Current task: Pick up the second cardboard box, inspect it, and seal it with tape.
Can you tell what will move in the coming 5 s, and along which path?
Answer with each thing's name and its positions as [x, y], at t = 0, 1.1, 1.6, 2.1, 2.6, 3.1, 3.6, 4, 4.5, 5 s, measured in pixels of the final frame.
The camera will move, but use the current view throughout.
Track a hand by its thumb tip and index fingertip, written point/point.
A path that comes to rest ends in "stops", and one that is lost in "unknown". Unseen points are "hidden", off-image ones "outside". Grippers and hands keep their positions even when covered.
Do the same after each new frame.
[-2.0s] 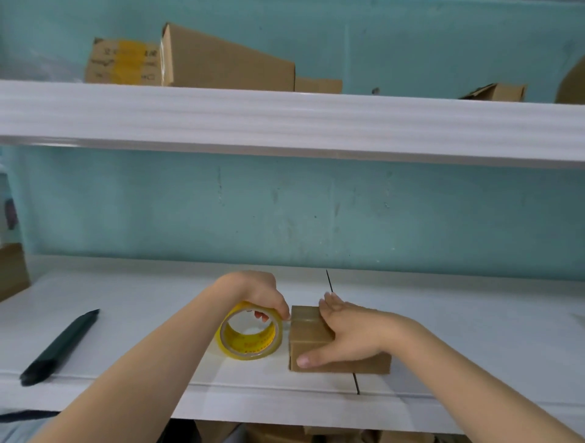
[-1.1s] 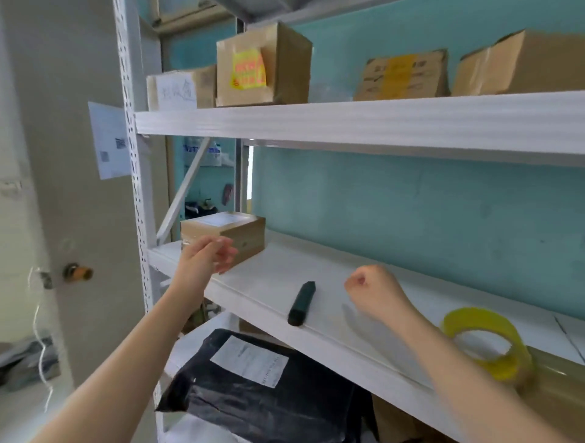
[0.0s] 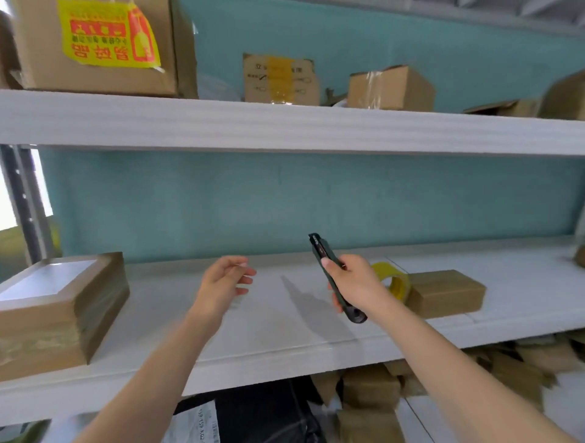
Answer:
yellow roll of packing tape: [391, 282] [391, 282] [382, 291] [370, 293] [343, 282] [345, 284] [363, 288] [360, 287] [349, 285] [349, 285]
dark green utility knife: [336, 278] [464, 264] [455, 283] [442, 279] [441, 280] [461, 273] [481, 294] [492, 290] stops
left hand: [243, 264]/[247, 262] [401, 273]/[388, 251] [364, 274]/[383, 258] [368, 282]/[365, 269] [379, 280]/[366, 268] [374, 282]/[366, 270] [371, 276]/[368, 266] [369, 276]/[365, 265] [348, 269]/[347, 259] [347, 269]/[347, 259]
right hand: [324, 258]/[333, 278] [438, 257]/[450, 261] [432, 278]/[438, 280] [418, 273]/[428, 279] [415, 275]/[429, 279] [428, 276]/[433, 284] [464, 285]/[472, 288] [395, 301]/[378, 263] [400, 310]/[378, 288] [387, 310]/[368, 294]

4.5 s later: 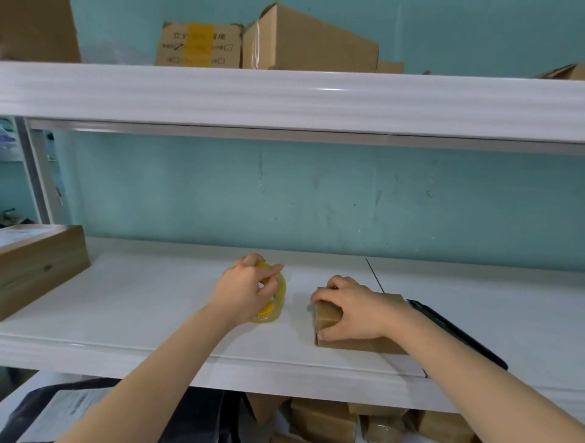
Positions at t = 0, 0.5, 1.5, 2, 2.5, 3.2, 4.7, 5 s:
yellow roll of packing tape: [269, 294] [268, 294] [288, 306] [325, 315] [322, 319] [310, 308] [270, 321] [270, 321]
small flat cardboard box with label: [362, 322] [362, 322] [362, 322] [362, 322] [362, 322] [362, 322] [362, 322] [377, 321]
left hand: [273, 274]/[282, 263] [272, 274]/[282, 263] [275, 286]/[329, 247] [323, 307]/[379, 253] [319, 305]/[378, 253] [305, 297]/[350, 247] [258, 270]/[231, 250] [343, 304]/[331, 314]
right hand: [317, 336]/[310, 304] [303, 332]/[297, 309] [351, 278]/[338, 280] [395, 320]/[357, 298] [374, 313]/[366, 277] [356, 305]/[361, 309] [425, 304]/[417, 303] [401, 295]/[406, 319]

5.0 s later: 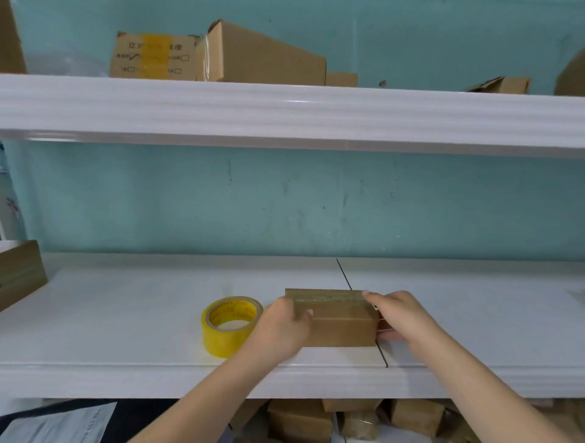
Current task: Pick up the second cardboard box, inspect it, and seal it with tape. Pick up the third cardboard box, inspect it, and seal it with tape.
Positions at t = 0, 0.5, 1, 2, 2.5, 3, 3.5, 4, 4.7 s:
small flat cardboard box with label: [332, 317] [337, 286] [323, 285] [306, 296] stops
left hand: [308, 304]/[297, 315] [317, 245]/[316, 246] [306, 273]/[315, 288] [377, 233]/[389, 230] [510, 227]/[524, 229] outside outside outside outside
right hand: [362, 292]/[368, 314] [341, 310]/[348, 278] [343, 282]/[328, 280] [469, 240]/[451, 242] outside outside outside outside outside

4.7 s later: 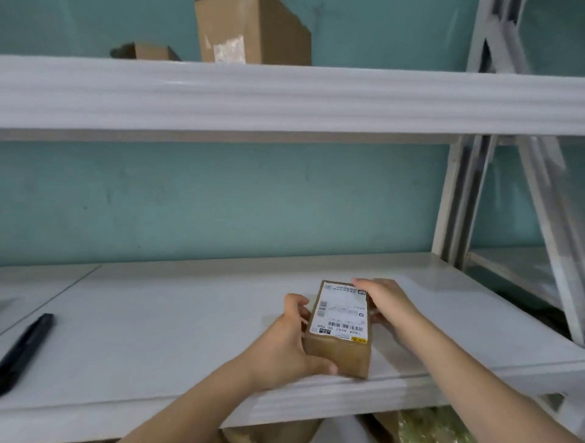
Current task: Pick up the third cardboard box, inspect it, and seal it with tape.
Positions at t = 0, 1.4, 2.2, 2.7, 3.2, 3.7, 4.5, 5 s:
small labeled cardboard box with a hole: [339, 327] [257, 253] [259, 259] [257, 258] [258, 265] [243, 322] [214, 325] [214, 325]
left hand: [337, 368]/[311, 303] [244, 267]/[249, 256] [237, 273]/[247, 265] [243, 273]/[250, 264] [264, 278]/[234, 256] [223, 288]/[231, 289] outside unknown
right hand: [350, 281]/[353, 296] [290, 260]/[275, 264] [288, 275]/[286, 256] [269, 271]/[271, 256] [273, 275]/[269, 257] [268, 282]/[259, 283] outside outside

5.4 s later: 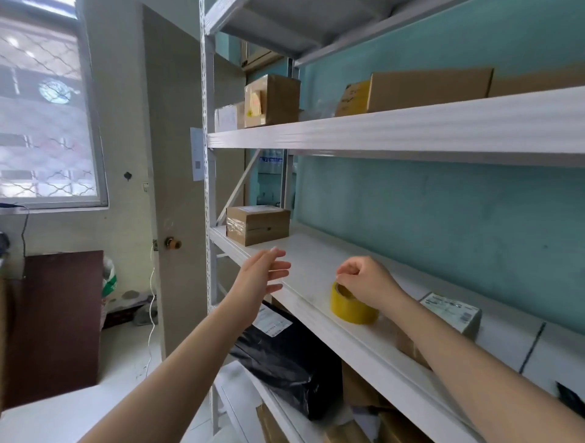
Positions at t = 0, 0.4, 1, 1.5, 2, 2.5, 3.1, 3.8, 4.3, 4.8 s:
yellow roll of packing tape: [354, 304] [352, 310] [396, 240] outside hidden hidden hidden hidden hidden hidden
left hand: [274, 249]/[286, 255] [293, 244]/[301, 247] [369, 230]/[371, 246] outside unknown
right hand: [337, 277]/[335, 278] [325, 274]/[349, 268] [382, 241]/[420, 216] outside unknown

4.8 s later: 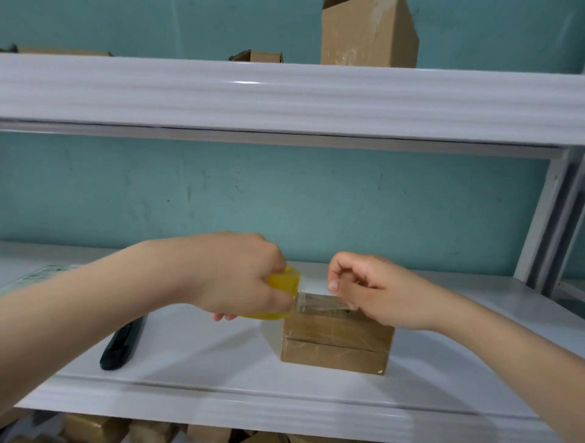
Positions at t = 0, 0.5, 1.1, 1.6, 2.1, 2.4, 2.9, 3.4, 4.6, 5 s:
yellow roll of packing tape: [272, 292] [229, 318] [222, 290] [190, 234] [222, 281] [228, 285] [235, 296] [237, 301] [233, 278] [241, 277]
left hand: [289, 298]/[258, 287] [283, 315]/[291, 307] [292, 278]/[262, 288] [286, 267]/[252, 268] [287, 273]/[254, 277] [298, 280]/[267, 282] [307, 299]/[266, 290] [283, 316]/[267, 312] [301, 302]/[277, 285] [313, 291]/[289, 278]
right hand: [328, 279]/[338, 291] [319, 294]/[319, 296] [301, 278]/[312, 284] [315, 284]/[315, 286] [318, 271]/[313, 279] [332, 246]/[325, 251] [318, 293]/[318, 295] [306, 287]/[306, 296] [329, 284]/[334, 291] [337, 256]/[335, 255]

